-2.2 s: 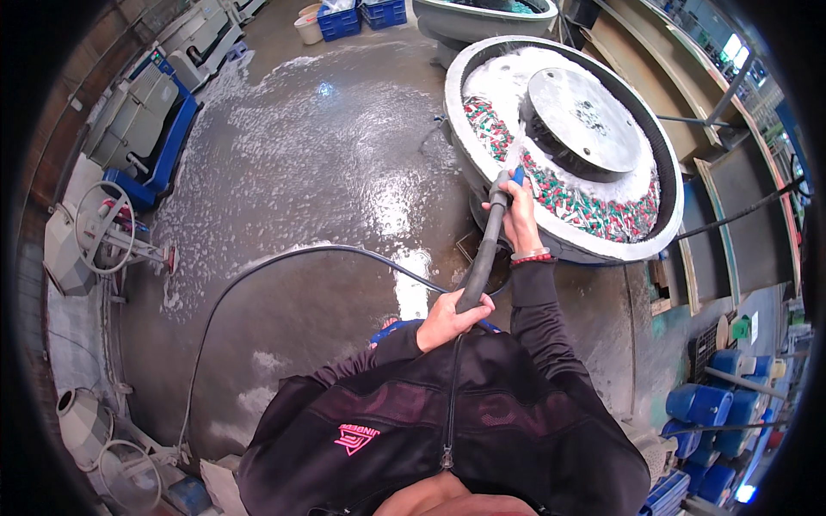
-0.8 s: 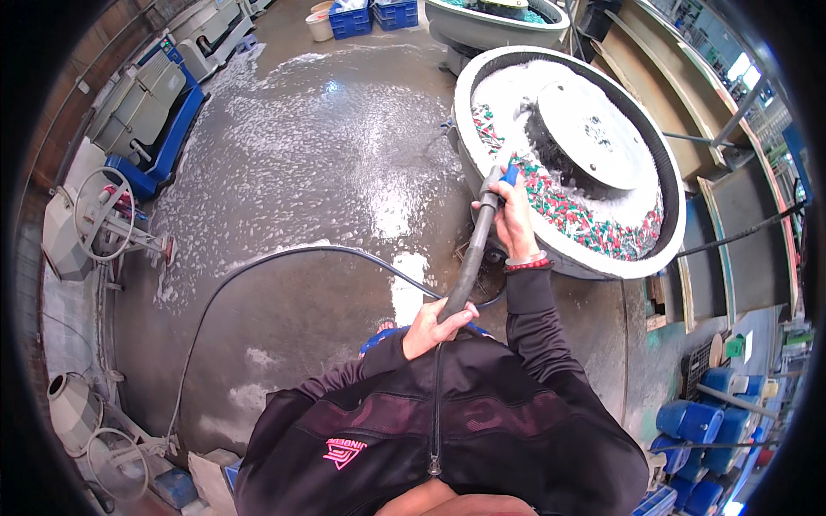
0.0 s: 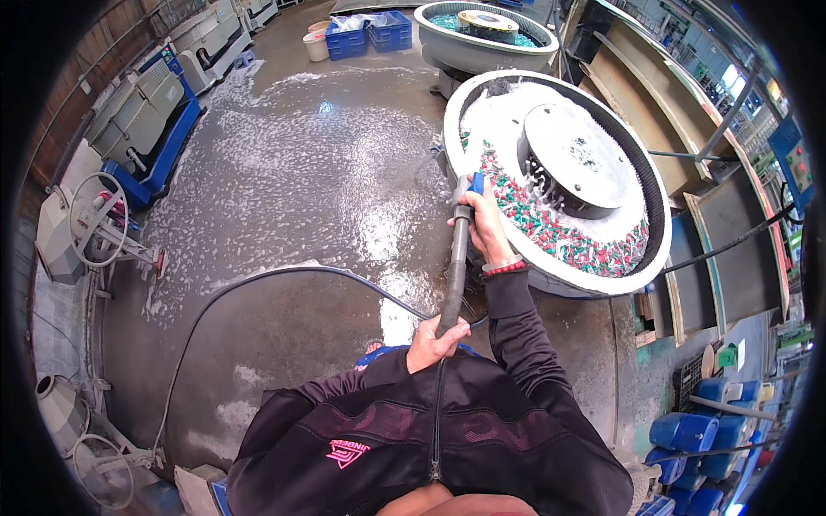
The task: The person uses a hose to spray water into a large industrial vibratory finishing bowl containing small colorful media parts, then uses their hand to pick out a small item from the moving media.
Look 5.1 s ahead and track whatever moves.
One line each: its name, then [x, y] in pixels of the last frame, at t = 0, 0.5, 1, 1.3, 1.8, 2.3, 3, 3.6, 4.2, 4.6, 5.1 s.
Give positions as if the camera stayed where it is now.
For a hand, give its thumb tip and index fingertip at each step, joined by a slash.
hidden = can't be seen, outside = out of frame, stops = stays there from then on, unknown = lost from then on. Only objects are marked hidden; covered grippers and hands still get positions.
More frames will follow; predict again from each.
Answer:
dark hose with blue valve nozzle: [458, 255] [473, 266] [481, 283] [482, 277] [479, 273] [494, 290] [517, 322] [569, 345] [646, 388] [673, 359] [692, 315]
left hand: [465, 325]/[465, 332] [471, 327]/[471, 331] [475, 332]/[478, 333] [477, 330]/[479, 333] [478, 322]/[480, 326] [491, 336]/[494, 339] [497, 377]/[498, 377] [562, 402]/[562, 400] [638, 441]/[639, 435] [673, 410]/[674, 405] [708, 353]/[708, 349]
right hand: [465, 196]/[470, 175] [485, 213]/[490, 197] [501, 231]/[508, 222] [497, 221]/[503, 208] [493, 219]/[497, 205] [509, 238]/[512, 231] [540, 280]/[544, 269] [585, 297]/[583, 287] [657, 343]/[654, 324] [678, 322]/[672, 303] [685, 282]/[675, 269]

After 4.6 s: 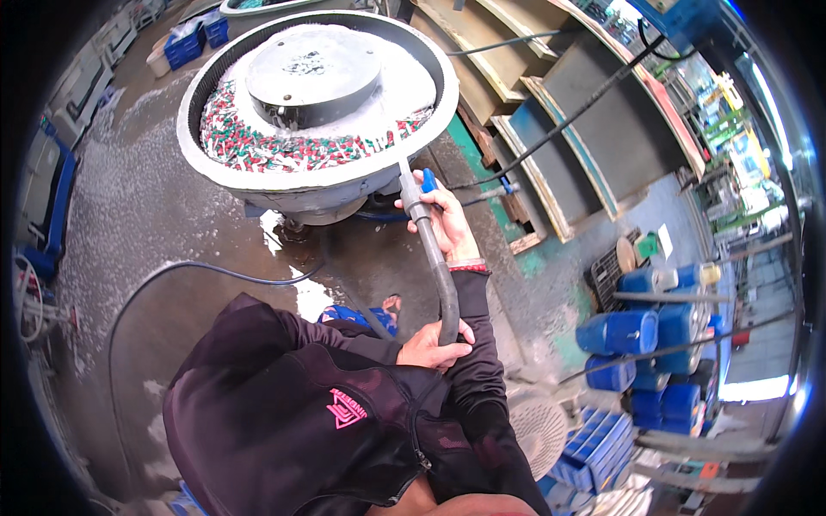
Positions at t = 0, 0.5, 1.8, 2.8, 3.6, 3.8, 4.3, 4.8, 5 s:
dark hose with blue valve nozzle: [436, 261] [488, 186] [549, 153] [540, 156] [533, 155] [536, 158] [548, 152] [531, 140] [525, 131]
left hand: [470, 349]/[473, 339] [540, 238]/[539, 231] [581, 192]/[577, 187] [578, 191]/[575, 186] [573, 191]/[571, 187] [575, 193]/[572, 189] [578, 194]/[576, 190] [565, 183]/[563, 180] [557, 178]/[557, 174]
right hand: [428, 198]/[418, 175] [462, 144]/[446, 134] [530, 116]/[513, 103] [513, 119]/[492, 107] [506, 119]/[486, 108] [511, 121]/[492, 111] [529, 110]/[506, 92] [513, 98]/[490, 82] [506, 90]/[484, 73]

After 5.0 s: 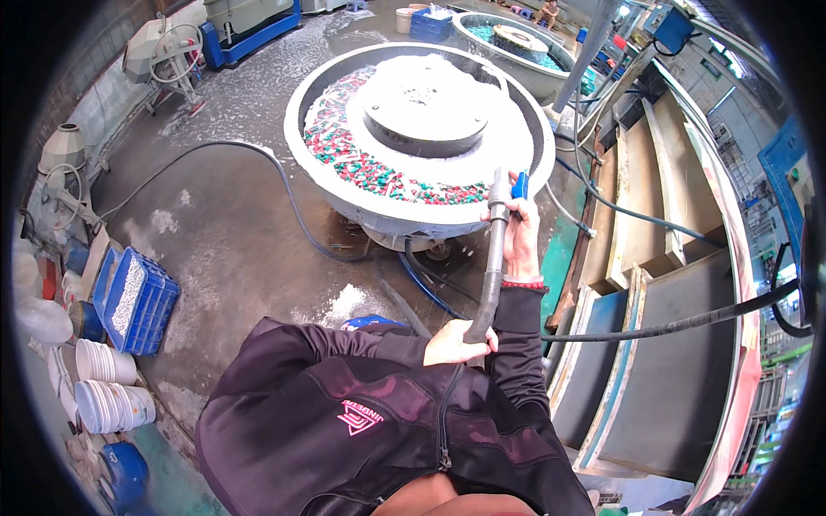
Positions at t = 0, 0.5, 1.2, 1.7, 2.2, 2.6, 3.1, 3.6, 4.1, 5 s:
dark hose with blue valve nozzle: [494, 264] [460, 216] [448, 210] [460, 230] [481, 288] [436, 289] [377, 252] [342, 241] [276, 237] [257, 251]
left hand: [487, 349]/[493, 345] [469, 294]/[473, 291] [460, 286]/[464, 283] [464, 304]/[468, 301] [480, 350]/[481, 344] [448, 356]/[448, 351] [377, 308]/[379, 302] [300, 280]/[308, 271] [252, 275]/[259, 269] [228, 304]/[234, 289]
right hand: [511, 204]/[508, 175] [467, 159]/[464, 137] [457, 150]/[456, 128] [473, 174]/[472, 153] [498, 235]/[498, 220] [445, 235]/[442, 218] [389, 193]/[388, 190] [375, 180]/[385, 168] [314, 195]/[317, 170] [302, 180]/[315, 169]

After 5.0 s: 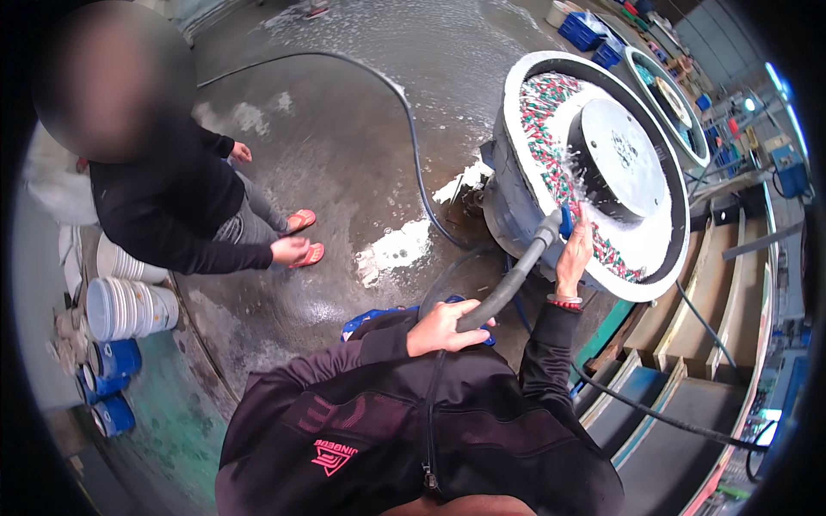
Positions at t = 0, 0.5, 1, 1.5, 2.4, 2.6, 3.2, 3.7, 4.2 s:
dark hose with blue valve nozzle: [516, 276] [425, 189] [425, 82] [443, 59] [388, 20] [391, 21] [390, 19] [403, 26] [396, 29]
left hand: [488, 335]/[491, 315] [408, 224]/[416, 226] [410, 89]/[416, 98] [439, 72]/[444, 75] [388, 31]/[388, 31] [391, 31]/[391, 33] [384, 31]/[385, 31] [392, 39]/[393, 39] [391, 41]/[391, 43]
right hand: [577, 222]/[580, 210] [479, 284]/[476, 277] [488, 253]/[486, 250] [468, 304]/[463, 304] [426, 214]/[425, 212] [421, 233]/[421, 231] [430, 203]/[430, 204] [417, 215]/[418, 214] [414, 229]/[413, 226]

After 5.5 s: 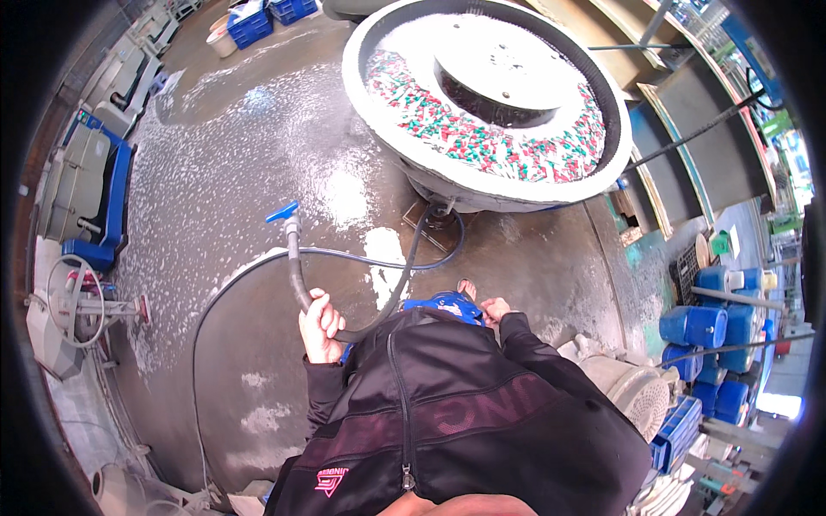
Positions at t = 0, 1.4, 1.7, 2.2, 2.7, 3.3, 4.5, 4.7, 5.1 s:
dark hose with blue valve nozzle: [296, 271] [306, 274] [339, 257] [389, 245] [402, 257] [409, 263] [410, 256] [412, 248] [409, 244]
small slim metal part: hidden hidden hidden hidden hidden hidden [523, 148] [528, 148] [543, 150]
left hand: [323, 296]/[322, 293] [338, 292]/[335, 290] [370, 283]/[366, 281] [421, 272]/[414, 269] [435, 283]/[430, 281] [442, 289]/[436, 286] [442, 283]/[437, 281] [443, 278]/[437, 275] [440, 274]/[435, 272]
right hand: [483, 304]/[480, 304] [498, 274]/[492, 272] [487, 282]/[481, 279] [515, 309]/[512, 310] [515, 281]/[508, 280] [539, 247]/[534, 237] [529, 142]/[526, 140] [533, 147]/[533, 136] [551, 145]/[549, 132]

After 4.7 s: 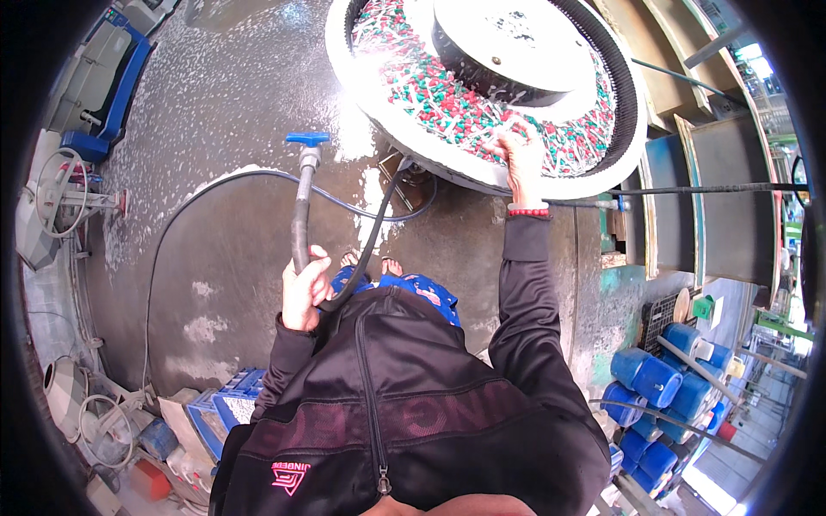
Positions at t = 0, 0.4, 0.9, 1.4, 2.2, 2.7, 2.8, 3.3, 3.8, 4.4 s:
dark hose with blue valve nozzle: [301, 219] [298, 214] [300, 211] [304, 210] [307, 209] [309, 209] [309, 209] [309, 210] [313, 206] [310, 218]
small slim metal part: [498, 132] [508, 139] [531, 163] [564, 169] [563, 160] [535, 151] [537, 150] [549, 145] [565, 167] hidden
right hand: [504, 132]/[511, 118] [519, 136]/[527, 119] [544, 151]/[540, 124] [590, 155]/[555, 139] [574, 169]/[568, 119] [542, 157]/[542, 129] [542, 156]/[541, 131] [563, 145]/[552, 130] [592, 165]/[587, 142] [541, 146]/[561, 133]

